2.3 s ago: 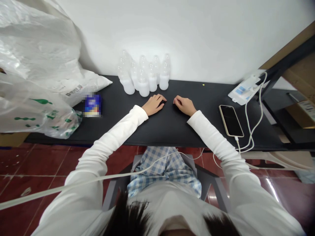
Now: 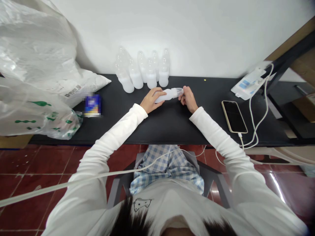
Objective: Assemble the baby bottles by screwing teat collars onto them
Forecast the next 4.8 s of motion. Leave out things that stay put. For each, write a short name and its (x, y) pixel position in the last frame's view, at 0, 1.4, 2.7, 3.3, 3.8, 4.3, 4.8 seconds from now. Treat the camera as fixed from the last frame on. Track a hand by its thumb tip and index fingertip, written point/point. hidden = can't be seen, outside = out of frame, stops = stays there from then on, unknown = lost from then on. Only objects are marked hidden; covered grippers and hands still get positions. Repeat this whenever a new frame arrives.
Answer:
frosted baby bottle body: (163, 96) (160, 98) (163, 96) (166, 93) (171, 88) (186, 75) (186, 76)
translucent screw collar ring: (174, 93) (172, 96) (196, 94) (199, 93) (199, 93) (190, 96) (181, 98)
clear dome bottle cap: (180, 92) (178, 95) (199, 90) (200, 91) (200, 91) (192, 92) (184, 93)
left hand: (163, 101)/(166, 94) (158, 87)/(156, 94) (159, 87)/(158, 94) (163, 92)/(161, 91) (166, 99)/(167, 87) (164, 100)/(168, 93) (163, 99)/(165, 95)
right hand: (184, 85)/(182, 92) (174, 100)/(173, 97) (192, 91)/(199, 86) (177, 96)/(178, 90) (175, 88)/(177, 79) (183, 69)/(187, 64) (186, 81)/(191, 80)

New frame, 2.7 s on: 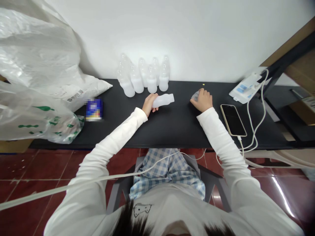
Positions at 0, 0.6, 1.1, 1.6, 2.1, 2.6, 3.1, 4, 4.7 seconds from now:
frosted baby bottle body: (163, 100) (166, 98) (170, 93) (185, 80) stops
translucent screw collar ring: (195, 98) (198, 97) (198, 97) (189, 100) (181, 102) (174, 104) (170, 101) (164, 104) (169, 96)
clear dome bottle cap: (198, 94) (199, 95) (199, 95) (191, 96) (184, 97) (177, 98) (173, 102) (167, 104) (175, 97)
left hand: (159, 91)/(158, 98) (163, 96)/(161, 95) (166, 103)/(166, 92) (164, 104)/(168, 97) (163, 103)/(165, 99) (169, 107)/(169, 107) (168, 98)/(167, 102) (167, 97)/(164, 102) (168, 99)/(167, 98)
right hand: (191, 95)/(198, 90) (177, 100)/(177, 94) (175, 92)/(176, 84) (182, 74)/(186, 69) (185, 85)/(190, 84) (172, 91)/(176, 97) (170, 97)/(166, 98) (163, 107)/(162, 106) (171, 93)/(170, 94)

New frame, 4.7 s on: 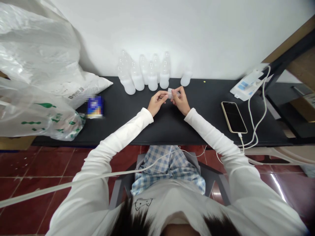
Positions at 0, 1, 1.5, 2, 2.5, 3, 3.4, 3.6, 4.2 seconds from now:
translucent screw collar ring: (170, 94) (162, 98) (171, 97) (165, 98) (164, 99) (163, 96) (167, 94) (168, 95) (167, 101)
clear dome bottle cap: (176, 94) (168, 99) (177, 96) (171, 97) (168, 98) (196, 92) (202, 94) stops
left hand: (169, 96)/(168, 95) (160, 88)/(160, 94) (173, 98)/(169, 102) (165, 97)/(162, 100) (165, 94)/(161, 100) (162, 92)/(161, 97) (167, 94)/(164, 96) (168, 95)/(164, 95) (165, 92)/(164, 102)
right hand: (172, 90)/(171, 91) (165, 104)/(164, 99) (174, 90)/(175, 94) (167, 103)/(167, 96) (172, 102)/(166, 106) (189, 94)/(193, 90) (173, 97)/(175, 91) (171, 99)/(171, 95) (175, 101)/(170, 101)

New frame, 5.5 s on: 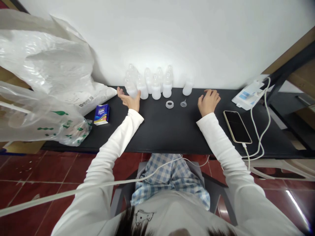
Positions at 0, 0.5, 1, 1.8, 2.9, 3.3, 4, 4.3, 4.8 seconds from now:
frosted baby bottle body: (132, 91) (157, 100) (168, 110) (160, 101) (200, 89) stops
translucent screw collar ring: (130, 85) (170, 99) (180, 109) (194, 95) (193, 110) (191, 110) (178, 104) (178, 105) (171, 105)
clear dome bottle cap: (128, 80) (176, 98) (185, 108) (199, 97) (195, 107) (190, 106) (182, 105) (184, 106) (175, 105)
left hand: (139, 92)/(118, 89) (159, 105)/(156, 98) (172, 115)/(168, 107) (151, 93)/(157, 100) (166, 106)/(168, 101) (167, 109)/(170, 103) (177, 108)/(177, 109) (177, 105)/(174, 110) (172, 101)/(168, 108)
right hand: (202, 95)/(204, 92) (189, 101)/(182, 96) (185, 99)/(185, 108) (193, 99)/(193, 94) (197, 82)/(207, 78) (192, 94)/(197, 93) (182, 95)/(182, 105) (184, 98)/(183, 106) (172, 110)/(171, 104)

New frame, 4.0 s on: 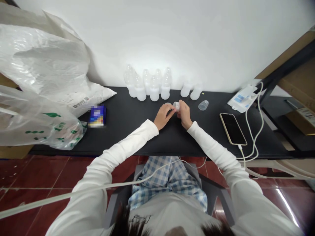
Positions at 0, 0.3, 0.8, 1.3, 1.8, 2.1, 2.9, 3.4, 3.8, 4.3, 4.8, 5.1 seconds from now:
frosted baby bottle body: (141, 93) (141, 93) (141, 93) (141, 93) (141, 93) (141, 93) (141, 93) (141, 93) (141, 93) (139, 92) (167, 109) (168, 113)
translucent screw collar ring: (176, 106) (176, 107) (170, 107) (166, 111) (164, 105) (165, 105) (167, 110) (159, 105) stops
translucent screw collar ring: (139, 86) (139, 86) (139, 86) (139, 86) (139, 86) (139, 86) (139, 86) (139, 86) (139, 86) (138, 84) (178, 111) (180, 114)
clear dome bottle cap: (181, 108) (182, 108) (174, 107) (170, 111) (209, 102) (207, 103) stops
clear dome bottle cap: (138, 80) (138, 80) (138, 80) (138, 80) (138, 80) (138, 80) (138, 80) (138, 80) (138, 80) (136, 78) (183, 111) (185, 114)
clear silicone teat: hidden hidden hidden hidden (170, 104) (171, 104) (171, 110) (192, 103) (190, 105) stops
left hand: (176, 110)/(175, 111) (175, 108)/(172, 112) (171, 103)/(166, 109) (168, 103)/(163, 111) (163, 99)/(160, 107) (164, 101)/(163, 107) (167, 103)/(168, 109) (160, 106)/(153, 103) (150, 99)/(142, 93) (144, 94)/(135, 93) (167, 111)/(168, 109) (169, 118)/(167, 109)
right hand: (180, 97)/(180, 107) (182, 100)/(181, 109) (170, 112)/(169, 106) (175, 120)/(170, 123) (204, 102)/(211, 96) (199, 100)/(204, 95) (170, 113)/(168, 114) (192, 104)/(191, 101) (191, 102)/(191, 98) (192, 101)/(190, 99) (181, 105)/(177, 110) (184, 103)/(179, 112)

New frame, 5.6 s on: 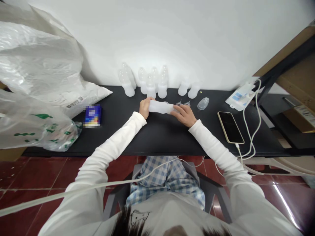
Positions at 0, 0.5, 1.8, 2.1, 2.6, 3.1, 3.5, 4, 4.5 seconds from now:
frosted baby bottle body: (158, 107) (150, 99) (209, 87) (201, 94) (201, 96) (204, 93) stops
translucent screw collar ring: (170, 109) (184, 105) (179, 112) (177, 112) (176, 112) (175, 112) (173, 108) (172, 103) (173, 104)
clear dome bottle cap: (176, 110) (189, 107) (180, 110) (178, 110) (180, 110) (180, 110) (179, 106) (177, 103) (177, 106)
left hand: (149, 96)/(156, 104) (137, 90)/(147, 98) (180, 117)/(183, 105) (180, 116)/(180, 107) (179, 115)/(183, 106) (179, 117)/(181, 103) (176, 112)/(173, 103) (174, 109)/(168, 97) (172, 105)/(170, 108)
right hand: (170, 114)/(170, 113) (179, 109)/(178, 111) (209, 84)/(219, 73) (205, 88)/(210, 85) (206, 86)/(208, 87) (204, 89)/(214, 83) (201, 87)/(213, 75) (178, 96)/(174, 99) (183, 93)/(179, 105)

